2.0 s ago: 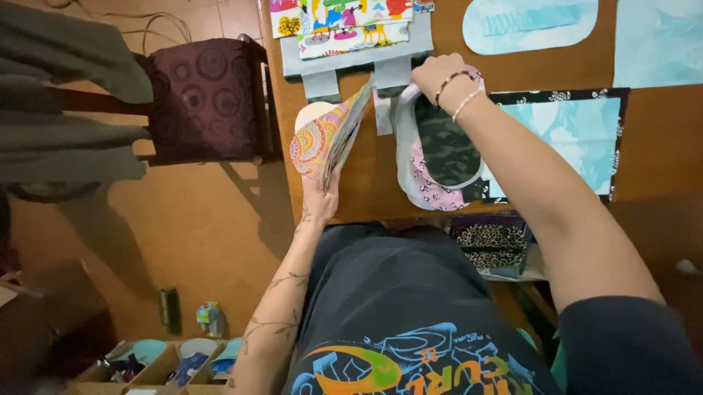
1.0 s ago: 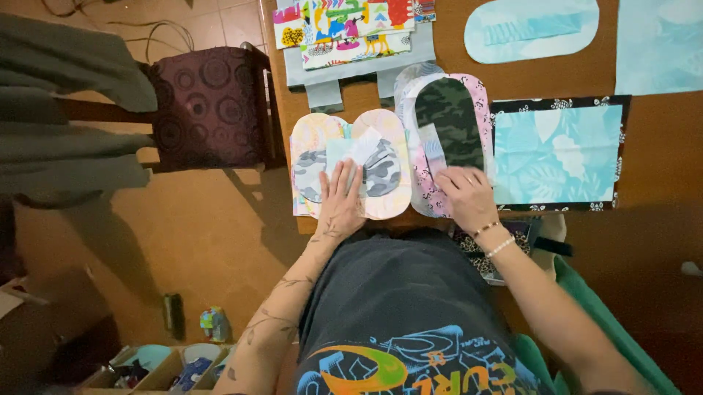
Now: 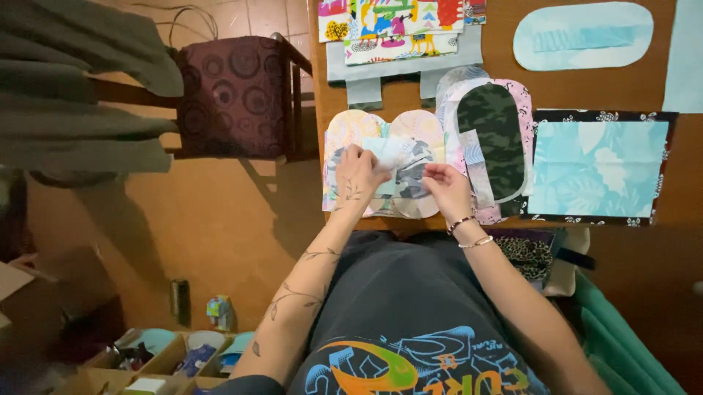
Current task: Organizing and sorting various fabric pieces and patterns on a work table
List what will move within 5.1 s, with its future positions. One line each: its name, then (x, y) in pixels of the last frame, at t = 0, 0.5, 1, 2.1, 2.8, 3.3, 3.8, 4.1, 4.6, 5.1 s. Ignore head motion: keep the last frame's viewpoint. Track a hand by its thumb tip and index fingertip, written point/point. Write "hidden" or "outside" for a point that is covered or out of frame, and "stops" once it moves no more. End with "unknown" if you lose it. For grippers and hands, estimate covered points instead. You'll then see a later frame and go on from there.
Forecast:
white fabric strips: (397, 154) (462, 149) (491, 159) stops
small light blue fabric rectangle: (378, 157) (378, 157) (381, 166) (576, 177) (617, 164) (648, 167) (641, 176) stops
stacked aqua and black floral fabric rectangles: (598, 168) (598, 168) (598, 168) (598, 168) (624, 173) (650, 170) stops
grey camouflage fabric oval: (392, 176) (392, 176) (392, 176) (392, 176) (392, 176) (392, 176) (385, 167) (382, 168) (390, 174) (281, 169)
grey camouflage fabric oval: hidden hidden hidden hidden hidden hidden hidden hidden (404, 149) (382, 171)
left hand: (390, 179)/(373, 167) (439, 211)/(430, 162) (369, 173)/(355, 154) (393, 186)/(395, 181) (415, 191)/(418, 187) (380, 171)/(381, 166) (386, 184)/(385, 177) (370, 181)/(374, 179) (369, 185)/(371, 178) (268, 149)/(275, 148)
right hand: (422, 180)/(426, 166) (449, 160)/(449, 162) (444, 165)/(454, 148) (606, 184)/(609, 183) (583, 175)/(625, 157) (598, 169)/(648, 150) (418, 183)/(431, 154) (415, 175)/(427, 150) (426, 171)/(417, 167) (414, 179)/(440, 165)

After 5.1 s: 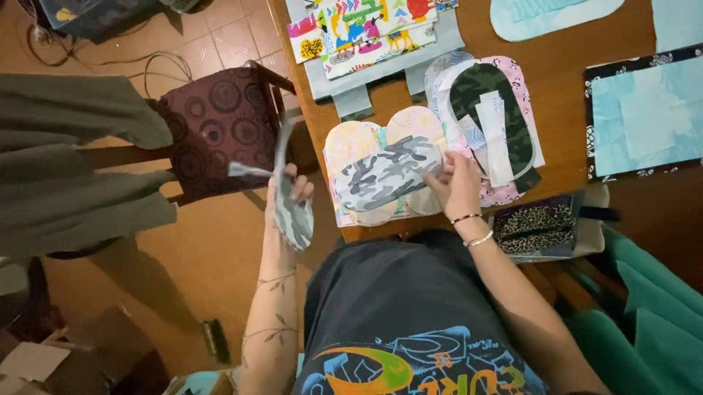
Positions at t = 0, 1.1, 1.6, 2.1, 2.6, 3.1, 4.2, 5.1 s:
grey camouflage fabric oval: (291, 197) (390, 179) (398, 170) (423, 169) (554, 22) outside outside outside
grey camouflage fabric oval: (389, 173) (396, 199) (397, 174) (420, 174) (547, 28) (556, 2) hidden hidden
left hand: (274, 181)/(280, 178) (372, 181)/(386, 175) (391, 164)/(391, 155) (431, 166)/(420, 164) (506, 34)/(480, 36) outside outside outside
right hand: (423, 174)/(445, 155) (438, 161)/(439, 150) (420, 161)/(437, 149) (431, 150)/(440, 137) (604, 8)/(617, 9) outside outside outside

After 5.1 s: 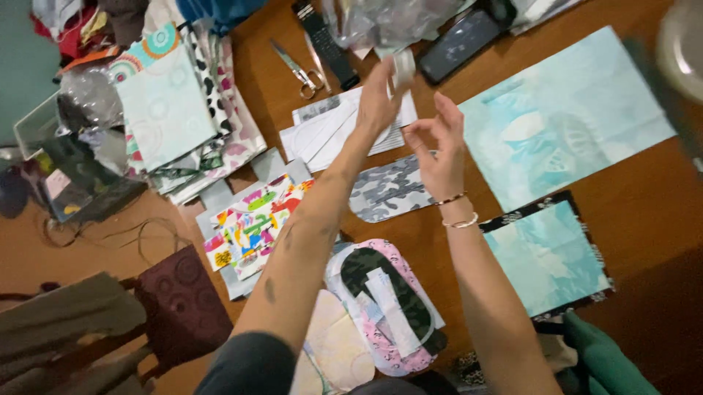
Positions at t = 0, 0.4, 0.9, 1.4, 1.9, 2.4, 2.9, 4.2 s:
small translucent plastic container: (403, 68) (427, 173) (424, 249) (420, 313) (450, 381) (423, 371) (333, 375) (264, 105)
left hand: (410, 82)/(396, 58) (438, 200)/(438, 176) (421, 244)/(403, 233) (420, 288)/(418, 265) (440, 322)/(433, 296) (423, 320)/(417, 298) (363, 344)/(356, 325) (291, 112)/(293, 94)
right hand: (408, 131)/(409, 126) (401, 182)/(392, 176) (440, 239)/(440, 237) (452, 299)/(449, 305) (460, 370)/(493, 372) (424, 345)/(437, 350) (336, 339)/(354, 344) (299, 293)/(321, 287)

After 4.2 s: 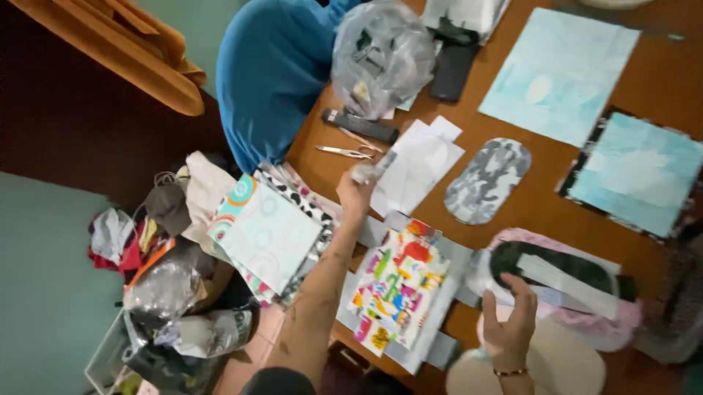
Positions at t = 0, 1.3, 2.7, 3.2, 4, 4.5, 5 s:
small translucent plastic container: (365, 172) (335, 129) stops
pastel mandala-print fabric oval: (549, 353) (528, 341) (535, 323) (521, 354) (516, 354) stops
left hand: (373, 177)/(367, 163) (470, 358)/(479, 352) outside/(525, 370) (502, 373)/(501, 358) (511, 373)/(483, 344) (499, 365)/(488, 345) (495, 357)/(484, 347)
right hand: (489, 293)/(502, 277) (539, 332)/(542, 323) (584, 373)/(580, 346) (545, 387)/(556, 364) (546, 373)/(550, 362) (541, 373)/(544, 373) (539, 379)/(543, 376)

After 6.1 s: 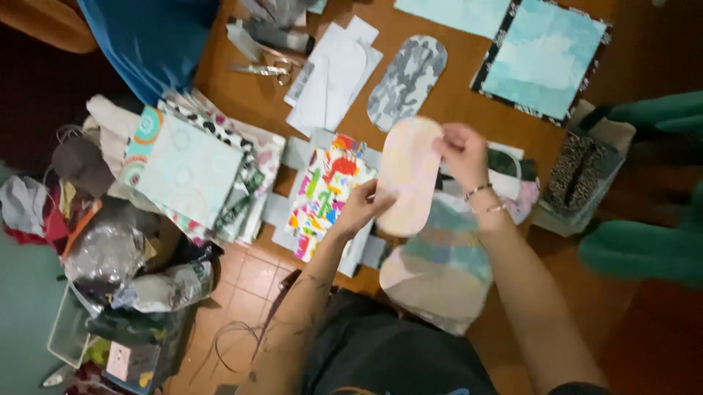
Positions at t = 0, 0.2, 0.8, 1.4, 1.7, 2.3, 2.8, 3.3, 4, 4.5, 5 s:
pastel mandala-print fabric oval: (409, 177) (407, 99) (397, 101) (397, 101) (397, 101) (397, 101) (397, 101) (397, 101) (397, 101) (397, 101) hidden
pastel mandala-print fabric oval: (433, 285) (433, 285) (433, 285) (435, 283) (433, 283) (436, 289) (428, 285) (430, 284) (440, 284) (415, 198) (403, 83)
left hand: (397, 196)/(391, 183) (383, 121)/(376, 121) (386, 89)/(369, 89) (414, 275)/(418, 251) (414, 268)/(423, 252) (443, 279)/(443, 281) (443, 278)/(438, 280) (440, 278)/(436, 282) (434, 278)/(437, 275) (406, 179)/(407, 179) (384, 67)/(377, 65)
right hand: (434, 140)/(442, 129) (436, 69)/(446, 60) (448, 42)/(460, 33) (456, 284)/(463, 256) (465, 281)/(466, 275) (471, 288)/(465, 282) (482, 294)/(481, 279) (483, 290)/(479, 282) (488, 287)/(488, 271) (419, 184)/(436, 150) (420, 54)/(428, 62)

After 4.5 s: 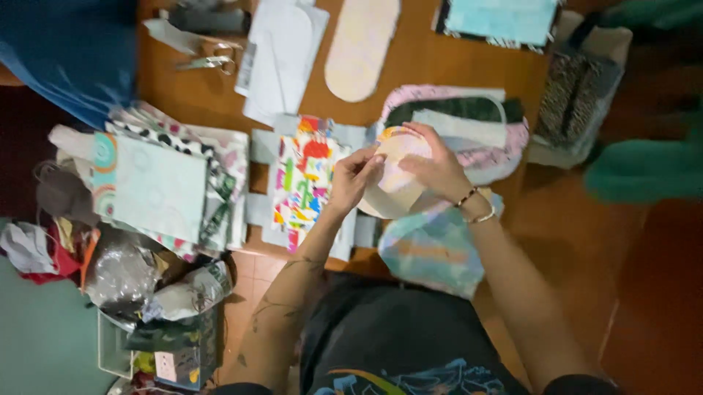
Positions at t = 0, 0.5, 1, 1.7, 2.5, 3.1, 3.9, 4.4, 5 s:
pastel mandala-print fabric oval: (395, 176) (359, 47) (366, 44) (360, 61) stops
orange mandala-print fabric strip: (445, 202) (445, 202) (445, 202) (438, 199) (407, 182) (377, 85) (363, 62) (363, 62) hidden
orange mandala-print fabric strip: (426, 253) (426, 253) (426, 253) (447, 250) (407, 207) (370, 105) (361, 67) (361, 67) hidden
green and blue leaf-print fabric piece: (435, 247) (435, 247) (435, 247) (435, 247) (435, 247) (435, 247) (435, 247) (448, 225) (445, 229)
left hand: (382, 157)/(383, 157) (330, 34)/(324, 32) (337, 57)/(332, 44) (429, 248)/(433, 237) (395, 174)/(408, 175) (371, 75)/(381, 77) (395, 208)/(397, 202) (418, 253)/(423, 226) (428, 234)/(422, 231)
right hand: (393, 163)/(406, 120) (369, 8)/(381, 15) (383, 3)/outside (445, 202)/(448, 188) (402, 180)/(412, 174) (365, 74)/(387, 49) (414, 81)/(418, 70) (458, 249)/(465, 219) (476, 225)/(477, 212)

